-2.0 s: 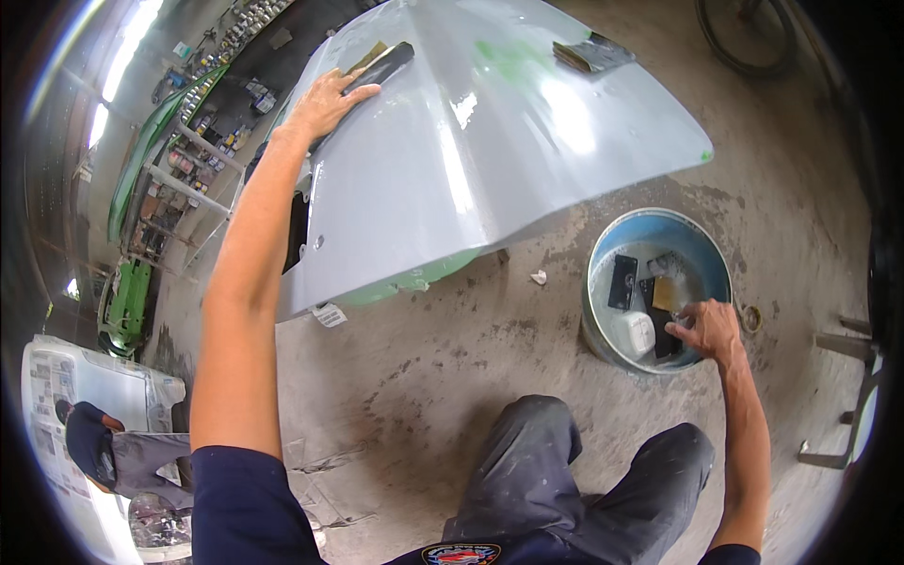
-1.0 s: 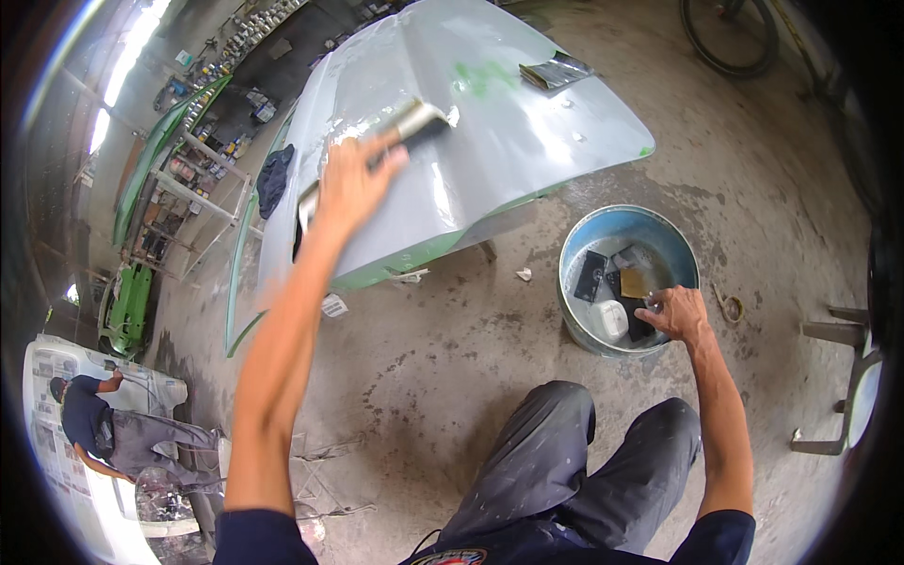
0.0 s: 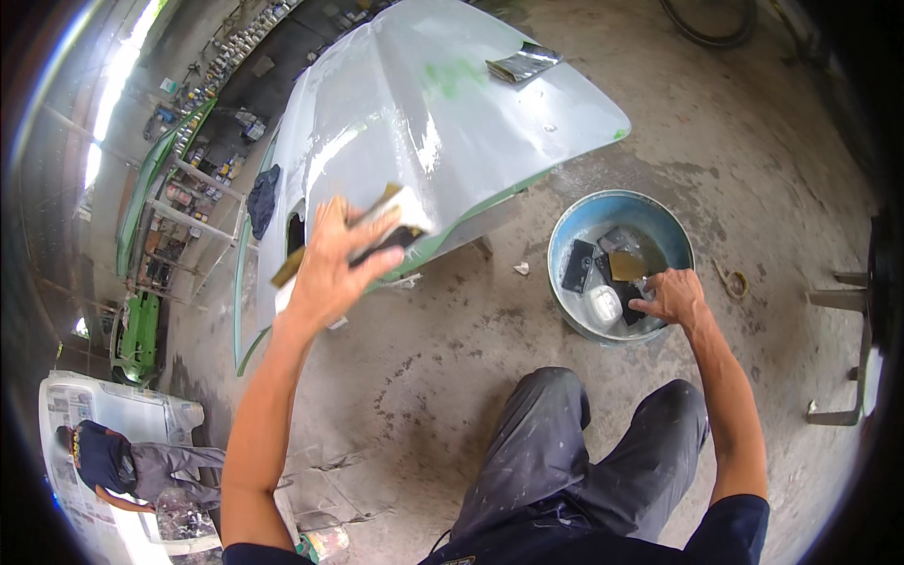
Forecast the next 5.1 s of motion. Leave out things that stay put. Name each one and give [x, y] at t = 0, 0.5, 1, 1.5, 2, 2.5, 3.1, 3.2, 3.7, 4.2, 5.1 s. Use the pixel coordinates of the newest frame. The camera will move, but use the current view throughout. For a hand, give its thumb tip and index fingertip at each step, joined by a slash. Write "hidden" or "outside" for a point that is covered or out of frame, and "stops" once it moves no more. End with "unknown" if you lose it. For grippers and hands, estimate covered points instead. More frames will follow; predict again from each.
long black-and-white sanding block with sandpaper: [353, 251] [352, 210] [344, 147] [342, 134] [371, 153] [350, 193] [318, 173] [321, 157] [316, 149] [351, 275] [615, 287]
left hand: [394, 258]/[389, 217] [394, 201]/[392, 168] [388, 121]/[378, 105] [392, 105]/[379, 95] [398, 104]/[379, 99] [386, 167]/[377, 131] [343, 137]/[333, 127] [347, 128]/[331, 125] [344, 118]/[328, 119] [386, 263]/[380, 210] [621, 243]/[600, 247]
right hand: [634, 306]/[652, 292] [638, 306]/[656, 292] [640, 304]/[656, 288] [640, 303]/[656, 289] [645, 309]/[661, 294] [646, 307]/[660, 292] [646, 305]/[661, 291] [645, 306]/[661, 291] [643, 303]/[659, 289] [635, 301]/[654, 291] [651, 287]/[650, 273]

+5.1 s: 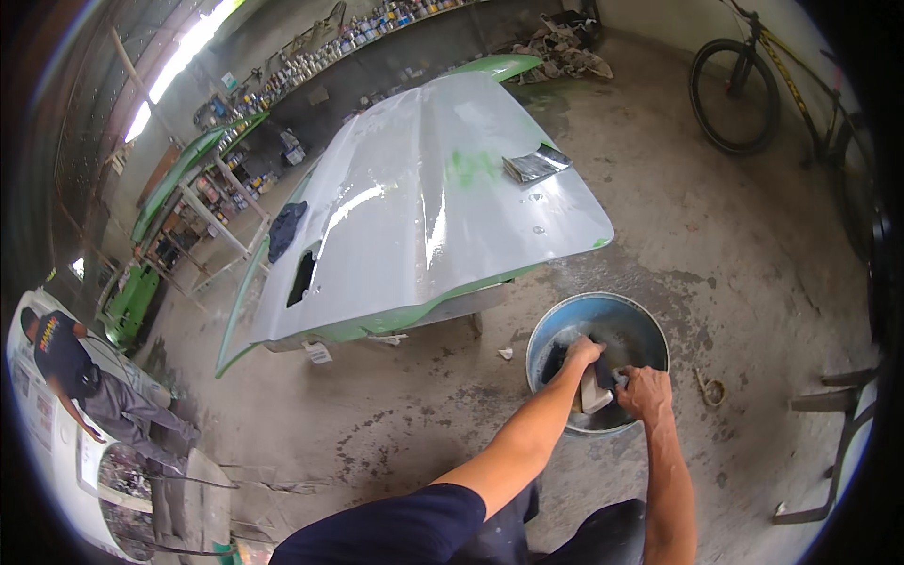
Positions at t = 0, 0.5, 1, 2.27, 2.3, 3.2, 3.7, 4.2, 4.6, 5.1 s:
long black-and-white sanding block with sandpaper: [592, 384] [598, 385] [604, 345] [643, 337] [645, 338] [603, 367] [606, 367] [613, 360] [660, 340] [609, 341]
left hand: [605, 343]/[585, 345] [616, 349]/[615, 355] [571, 337]/[591, 333] [574, 350]/[571, 351] [571, 351]/[566, 352] [406, 202]/[380, 189] [423, 206]/[403, 187] [428, 311]/[411, 265] [328, 270]/[330, 259] [328, 276]/[330, 262]
right hand: [623, 387]/[625, 375] [626, 371]/[629, 361] [609, 373]/[629, 356] [625, 346]/[677, 328] [627, 348]/[679, 329] [597, 388]/[636, 335] [602, 384]/[637, 333] [603, 374]/[642, 330] [666, 330]/[675, 322] [593, 333]/[625, 298]

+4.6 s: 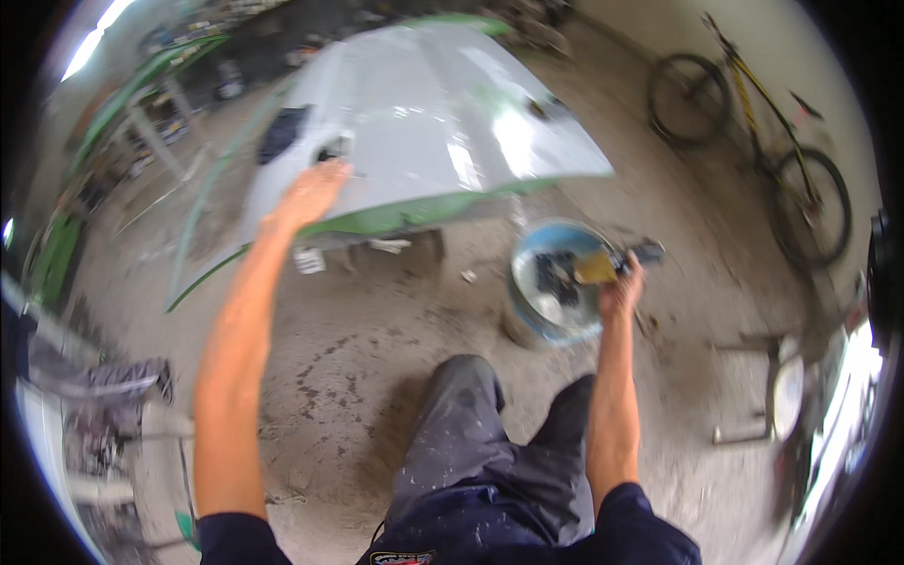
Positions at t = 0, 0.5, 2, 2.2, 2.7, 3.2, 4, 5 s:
long black-and-white sanding block with sandpaper: [621, 263] [574, 265] [666, 271] [552, 165] [411, 182] [401, 84] [384, 114] [411, 161]
left hand: [345, 168]/[336, 163] [351, 172]/[335, 166] [346, 202]/[338, 190] [342, 198]/[336, 178] [320, 183]/[302, 172] [323, 188]/[302, 178] stops
right hand: [629, 254]/[632, 252] [562, 257]/[589, 231] [657, 234]/[658, 251] [529, 169]/[538, 140] [387, 210]/[386, 175] [377, 83]/[386, 74] [364, 127]/[366, 111] [380, 186]/[386, 159]

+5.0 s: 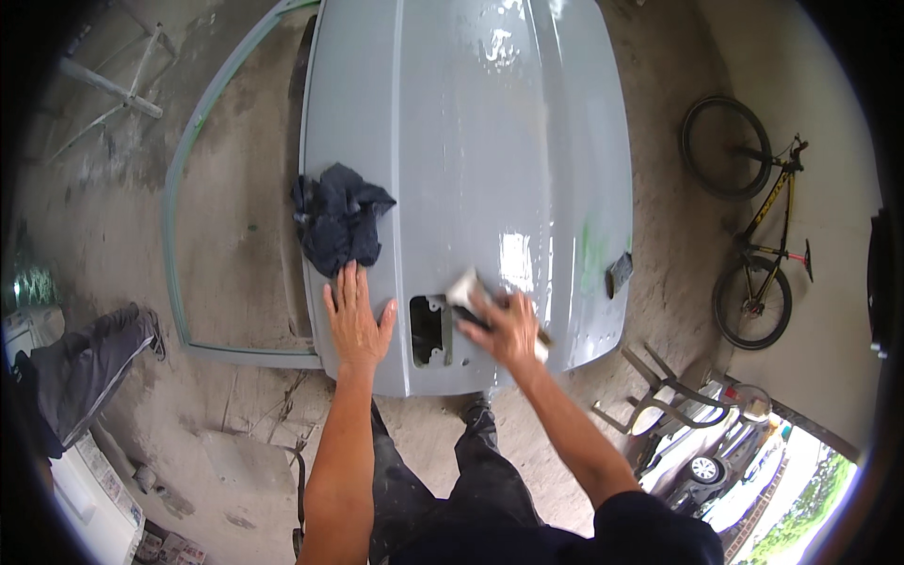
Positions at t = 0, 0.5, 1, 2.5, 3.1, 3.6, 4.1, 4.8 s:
long black-and-white sanding block with sandpaper: [497, 318] [493, 170] [489, 113] [486, 256] [507, 223] [527, 308] [531, 307] [532, 295]
right hand: [462, 325]/[471, 291] [459, 163]/[473, 139] [450, 92]/[467, 68] [448, 257]/[448, 220] [472, 219]/[481, 184] [501, 298]/[518, 271] [509, 288]/[529, 265] [516, 272]/[538, 255]

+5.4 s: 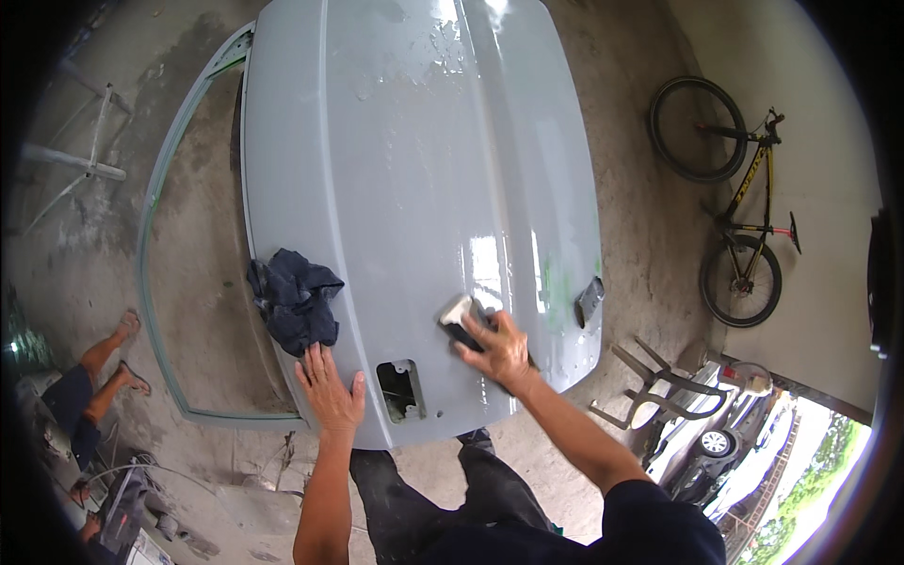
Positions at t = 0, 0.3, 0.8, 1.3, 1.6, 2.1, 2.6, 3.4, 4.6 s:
long black-and-white sanding block with sandpaper: [487, 342] [446, 121] [427, 140] [437, 244] [420, 115] [437, 368] [503, 435] [532, 455] [522, 467]
left hand: [362, 371]/[321, 344] [363, 376]/[321, 349] [367, 377]/[328, 351] [369, 374]/[330, 347] [366, 372]/[326, 344] [354, 357]/[318, 330] [462, 307]/[436, 273] [472, 336]/[447, 306] [465, 376]/[436, 351]
right hand: [454, 347]/[459, 314] [406, 111]/[417, 85] [388, 136]/[389, 102] [407, 250]/[408, 210] [372, 107]/[383, 73] [403, 377]/[394, 348] [478, 440]/[492, 413] [515, 455]/[534, 427] [520, 453]/[517, 435]

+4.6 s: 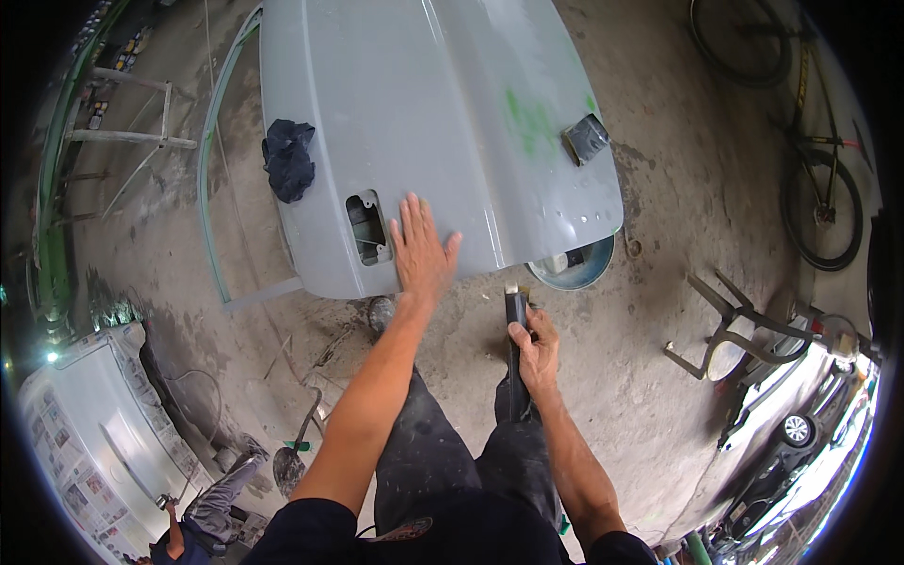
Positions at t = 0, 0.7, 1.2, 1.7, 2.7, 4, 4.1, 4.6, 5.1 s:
long black-and-white sanding block with sandpaper: [518, 350] [493, 321] [453, 264] [390, 36] [410, 125] [423, 26] [414, 3] [427, 46] [460, 128]
left hand: [456, 233]/[420, 201] [438, 246]/[419, 211] [351, 163]/[333, 139] [360, 165]/[340, 136] [359, 170]/[345, 141] [352, 178]/[337, 149] stops
right hand: [510, 324]/[517, 308] [481, 295]/[488, 281] [428, 273]/[418, 244] [361, 44]/[360, 24] [393, 144]/[378, 122] [411, 77]/[412, 57] [400, 23]/[404, 5] [406, 44]/[420, 28] [438, 110]/[458, 85]

